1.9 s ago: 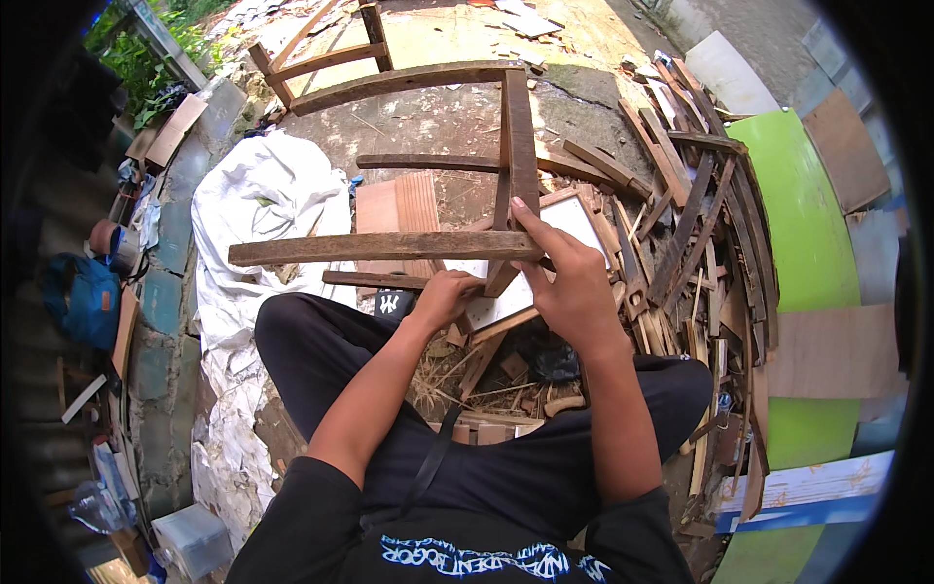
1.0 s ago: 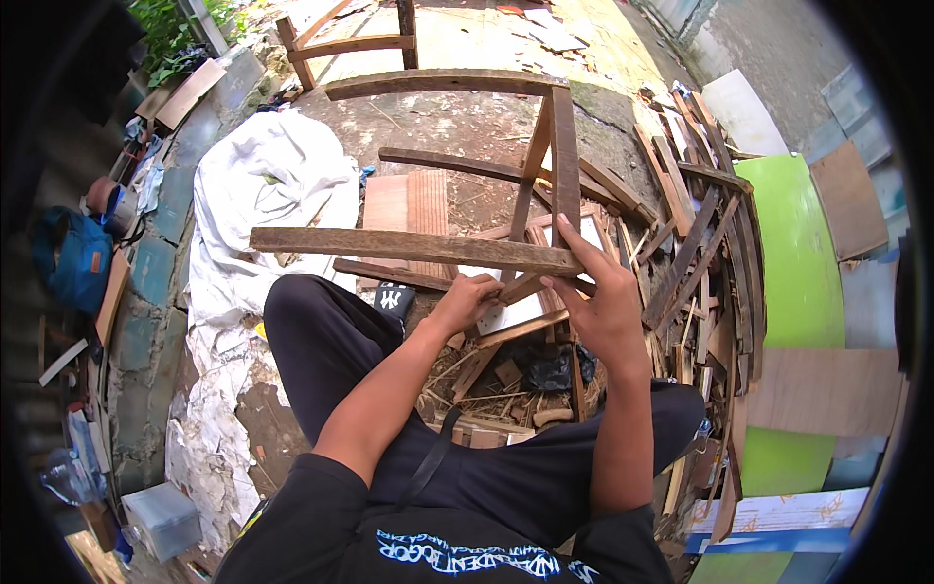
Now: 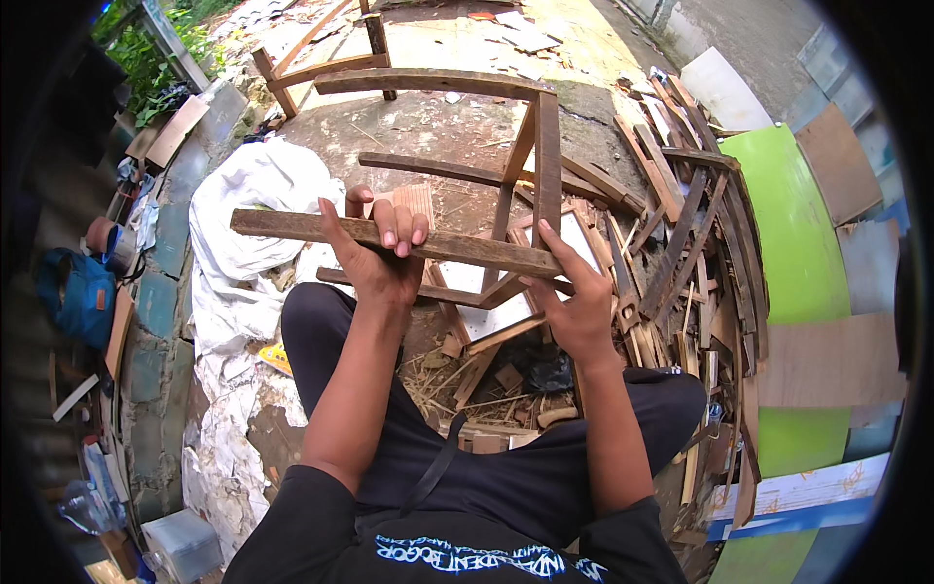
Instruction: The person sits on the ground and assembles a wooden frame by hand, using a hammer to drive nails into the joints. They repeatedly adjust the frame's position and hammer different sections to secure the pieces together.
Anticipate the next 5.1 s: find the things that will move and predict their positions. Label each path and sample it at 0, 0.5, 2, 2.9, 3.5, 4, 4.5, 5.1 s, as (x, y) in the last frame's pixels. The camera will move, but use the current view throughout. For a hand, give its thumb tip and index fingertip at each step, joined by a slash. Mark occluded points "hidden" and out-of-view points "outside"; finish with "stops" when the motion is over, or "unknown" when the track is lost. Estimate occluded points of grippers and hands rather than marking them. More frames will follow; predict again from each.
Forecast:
dark wooden frame with four legs: (547, 187) (545, 188) (501, 173) (513, 175) stops
left hand: (312, 200)/(365, 195) (315, 188)/(361, 198) (280, 192)/(318, 200) (290, 191)/(329, 201) (288, 192)/(328, 201) (289, 194)/(328, 203) (294, 190)/(332, 200) (298, 191)/(336, 200)
right hand: (529, 279)/(542, 220) (506, 286)/(514, 258) (498, 284)/(503, 265) (493, 289)/(499, 273) (492, 289)/(498, 274) (494, 291)/(501, 276) (493, 292)/(499, 274) (527, 234)/(490, 241)

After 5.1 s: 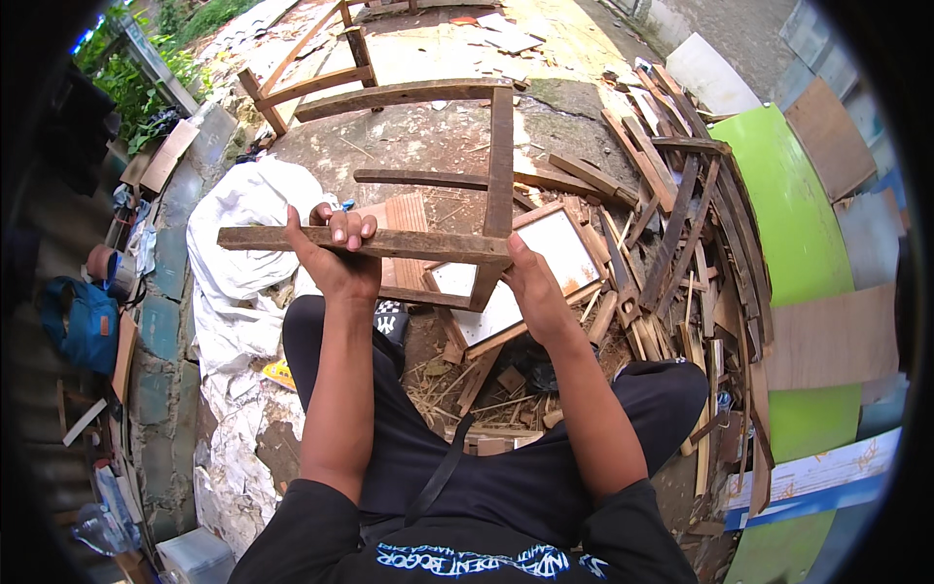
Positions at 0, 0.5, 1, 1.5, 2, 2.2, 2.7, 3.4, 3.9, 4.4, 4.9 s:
left hand: (286, 210)/(322, 216) (286, 213)/(326, 208) (294, 216)/(337, 207) (303, 223)/(336, 225) (300, 228)/(327, 233) (301, 231)/(328, 234) (304, 236)/(335, 239) (309, 234)/(336, 237) (310, 233)/(337, 237) (309, 232)/(336, 236) (301, 227)/(329, 234)
right hand: (512, 237)/(478, 246) (508, 246)/(472, 259) (518, 241)/(477, 252) (525, 244)/(484, 242) (522, 242)/(475, 241) (526, 242)/(480, 241) (530, 243)/(480, 244) (484, 277)/(482, 256) (489, 305)/(495, 287) stops

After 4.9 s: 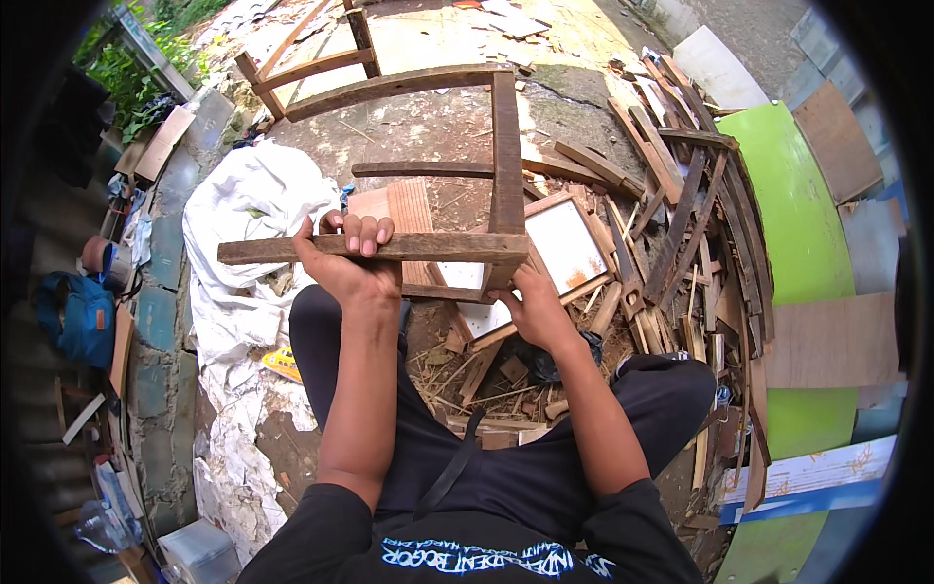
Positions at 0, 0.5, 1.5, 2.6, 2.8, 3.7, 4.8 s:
dark wooden frame with four legs: (508, 166) (506, 167) (510, 168) (443, 175) (434, 165) (479, 191) (517, 167)
left hand: (302, 218)/(332, 225) (298, 218)/(329, 223) (306, 218)/(335, 226) (272, 222)/(284, 236) (272, 217)/(280, 235) (279, 226)/(303, 235) (317, 209)/(346, 217)
right hand: (496, 291)/(501, 281) (500, 295)/(496, 270) (500, 293)/(504, 281) (537, 368)/(535, 355) (520, 361)/(514, 341) (520, 336)/(525, 337) (586, 240)/(593, 196)

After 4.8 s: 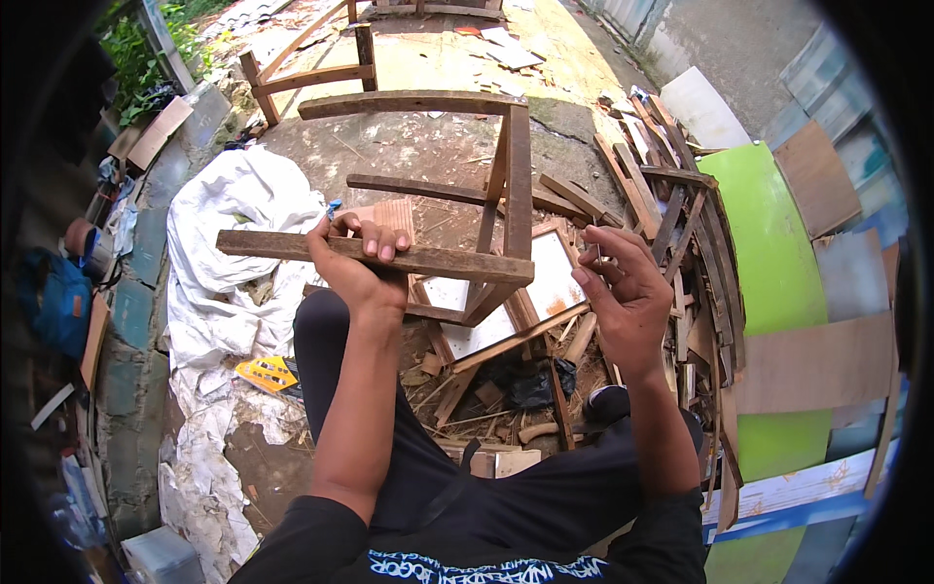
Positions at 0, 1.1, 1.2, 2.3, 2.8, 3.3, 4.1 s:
small metal nail: (600, 258) (521, 269) (522, 269) hidden hidden hidden hidden
right hand: (580, 267)/(590, 228) (523, 276)/(532, 267) (523, 276)/(532, 268) (505, 292)/(498, 260) (488, 298)/(491, 264) (487, 295)/(488, 267) (523, 291)/(513, 261)

